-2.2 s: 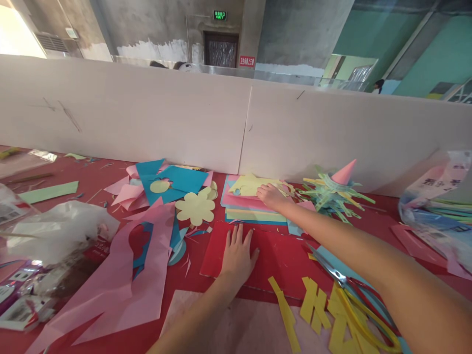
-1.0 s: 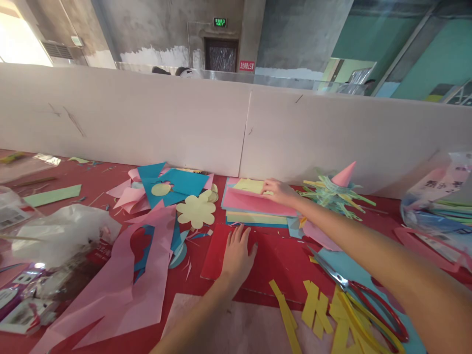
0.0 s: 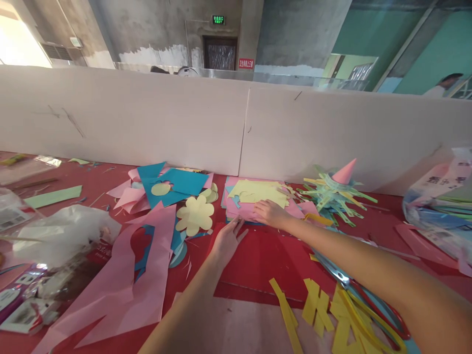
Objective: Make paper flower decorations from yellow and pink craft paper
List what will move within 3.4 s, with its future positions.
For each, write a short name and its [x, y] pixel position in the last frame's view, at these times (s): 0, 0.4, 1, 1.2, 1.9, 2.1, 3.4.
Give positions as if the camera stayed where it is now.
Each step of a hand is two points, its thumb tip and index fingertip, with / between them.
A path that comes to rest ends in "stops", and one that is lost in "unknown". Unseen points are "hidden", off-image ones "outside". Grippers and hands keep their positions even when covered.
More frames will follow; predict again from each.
pink paper sheet: [249, 210] [246, 209] [253, 218] [242, 229] [268, 295] [271, 305] [274, 302]
left hand: [235, 223]/[242, 218] [235, 222]/[243, 217] [237, 240]/[246, 228] [219, 270]/[232, 252] outside/[238, 344] outside [274, 311]/[265, 309]
right hand: [253, 219]/[254, 213] [256, 206]/[254, 208] [255, 208]/[258, 211] [263, 221]/[259, 220] [328, 341]/[325, 296] [353, 336]/[337, 299] [320, 289]/[327, 259]

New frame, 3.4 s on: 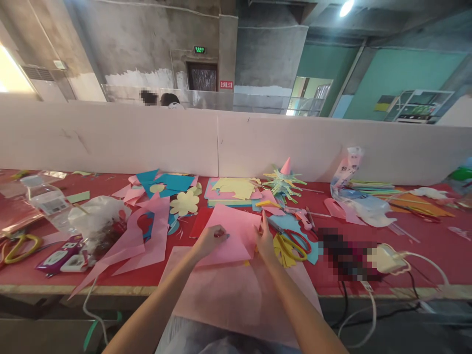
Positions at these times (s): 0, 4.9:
pink paper sheet: [231, 235] [224, 227]
left hand: [228, 235]/[225, 237] [203, 189]/[204, 188]
right hand: [256, 226]/[263, 213] [249, 245]/[244, 242]

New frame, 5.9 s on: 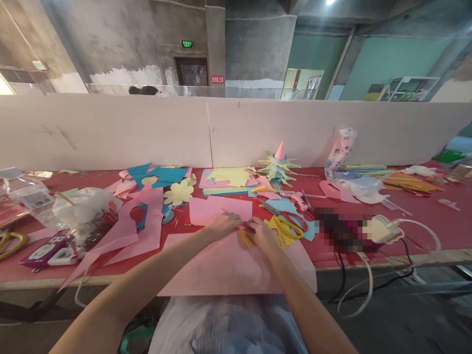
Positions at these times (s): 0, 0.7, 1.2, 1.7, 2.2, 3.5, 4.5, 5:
pink paper sheet: [218, 210] [218, 208] [220, 206] [222, 205] [222, 204] [222, 203] [226, 199] [228, 195]
left hand: [240, 228]/[242, 226] [239, 222]/[241, 219] [239, 220]/[241, 218] [241, 219]/[242, 218] [243, 219]/[246, 219] [242, 218]/[247, 220] [244, 218]/[248, 217] [241, 216]/[249, 216]
right hand: [244, 229]/[242, 225] [247, 220]/[242, 218] [257, 223]/[250, 218] [260, 225]/[252, 220] stops

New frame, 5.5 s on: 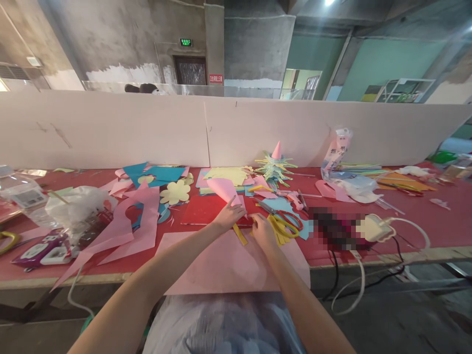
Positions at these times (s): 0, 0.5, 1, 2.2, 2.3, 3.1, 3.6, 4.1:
right hand: [257, 223]/[247, 217] [257, 224]/[248, 217] [257, 223]/[248, 219] [248, 230]/[246, 217] [251, 228]/[246, 217] [254, 225]/[246, 216] [252, 227]/[247, 216] [252, 219]/[248, 213]

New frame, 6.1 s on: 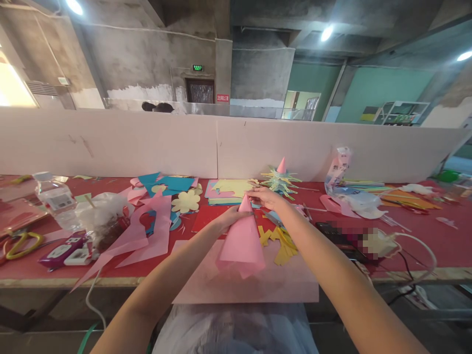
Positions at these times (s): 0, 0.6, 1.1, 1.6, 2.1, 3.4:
pink hot glue gun: [300, 210] [300, 210] [300, 210] [300, 210] [302, 201] [271, 209]
left hand: [253, 213]/[253, 211] [254, 214]/[255, 213] [248, 211]/[248, 212] [251, 213]/[251, 215] [246, 209]/[243, 210] [244, 207]/[243, 210]

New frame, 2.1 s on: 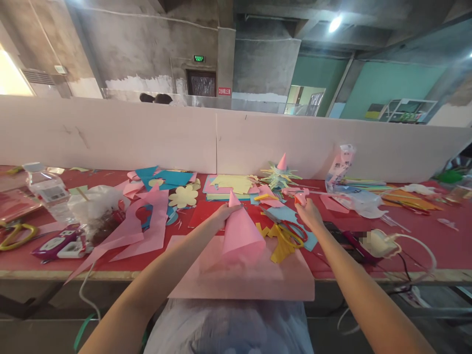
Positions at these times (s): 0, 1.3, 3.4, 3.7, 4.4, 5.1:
pink hot glue gun: [302, 199] [269, 207] [268, 210] [271, 208] [281, 213] [293, 219]
right hand: [297, 204]/[301, 203] [273, 219]/[280, 210] [270, 222]/[278, 214] [272, 220]/[280, 215] unknown

